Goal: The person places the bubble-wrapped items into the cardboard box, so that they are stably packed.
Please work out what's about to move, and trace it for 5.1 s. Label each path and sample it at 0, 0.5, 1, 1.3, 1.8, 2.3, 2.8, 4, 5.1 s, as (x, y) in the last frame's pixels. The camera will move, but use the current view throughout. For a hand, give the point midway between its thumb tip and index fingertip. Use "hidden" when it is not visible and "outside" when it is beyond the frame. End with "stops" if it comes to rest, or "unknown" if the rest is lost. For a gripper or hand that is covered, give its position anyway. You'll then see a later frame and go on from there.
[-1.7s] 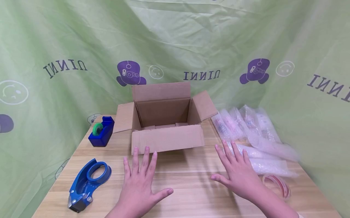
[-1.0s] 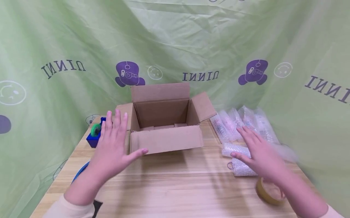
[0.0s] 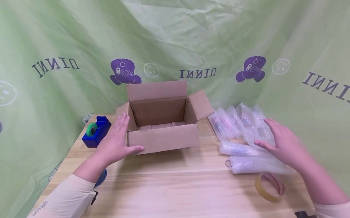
bubble-wrapped item with ring loop: (254, 165) (254, 165) (253, 165) (252, 166) (252, 165) (246, 146) (225, 126) (170, 93) (166, 125)
right hand: (261, 130) (260, 159) (259, 165) (260, 164) (263, 160) (259, 142) (239, 120) (179, 87) (168, 94)

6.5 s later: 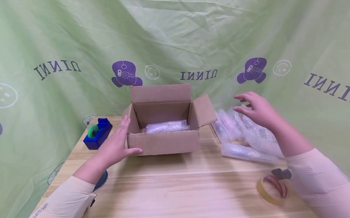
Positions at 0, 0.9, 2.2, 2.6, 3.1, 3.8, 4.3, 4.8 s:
bubble-wrapped blue item: (248, 154) (248, 154) (245, 154) (246, 150) (242, 143) (238, 119) (229, 103) (208, 94)
right hand: (235, 103) (249, 133) (244, 155) (243, 148) (241, 139) (243, 117) (231, 102) (210, 91)

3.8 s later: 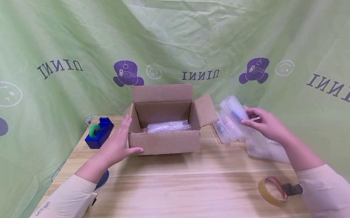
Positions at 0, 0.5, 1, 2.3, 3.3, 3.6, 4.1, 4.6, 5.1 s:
bubble-wrapped blue item: (241, 119) (231, 103) (211, 94) (163, 108) hidden hidden hidden hidden hidden
right hand: (244, 118) (233, 102) (211, 91) (162, 108) (168, 116) (176, 114) (195, 111) (210, 111) (230, 114)

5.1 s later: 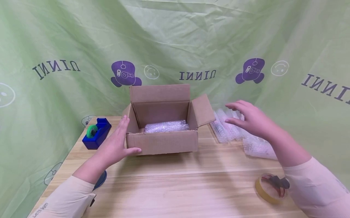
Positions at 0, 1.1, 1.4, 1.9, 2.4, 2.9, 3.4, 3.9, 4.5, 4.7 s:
bubble-wrapped pink item: (262, 149) (262, 149) (262, 149) (265, 151) (265, 153) (263, 150) (249, 133) (235, 114) (231, 98) (219, 95)
right hand: (227, 114) (264, 134) (267, 140) (267, 149) (268, 152) (264, 149) (252, 132) (240, 114) (238, 98) (225, 94)

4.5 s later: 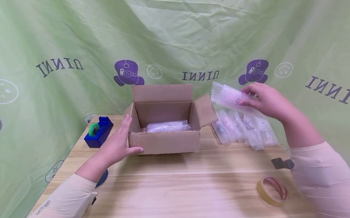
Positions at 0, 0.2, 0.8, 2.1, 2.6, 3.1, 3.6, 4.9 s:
bubble-wrapped pink item: (235, 99) (223, 96) (192, 94) (169, 128) stops
right hand: (241, 99) (228, 95) (196, 91) (173, 94) (200, 89) (223, 95) (224, 116) (225, 124)

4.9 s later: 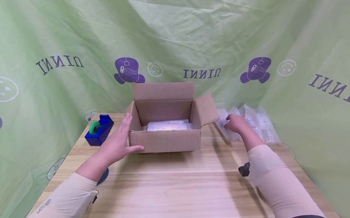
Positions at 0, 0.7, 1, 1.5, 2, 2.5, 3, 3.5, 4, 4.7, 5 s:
bubble-wrapped pink and gray item: (226, 126) (231, 108) (230, 99) (222, 87) (199, 89) (177, 106) (169, 125) stops
right hand: (227, 123) (236, 107) (237, 100) (229, 87) (208, 87) (185, 104) (181, 108) (206, 88) (223, 102) (229, 123) (230, 127)

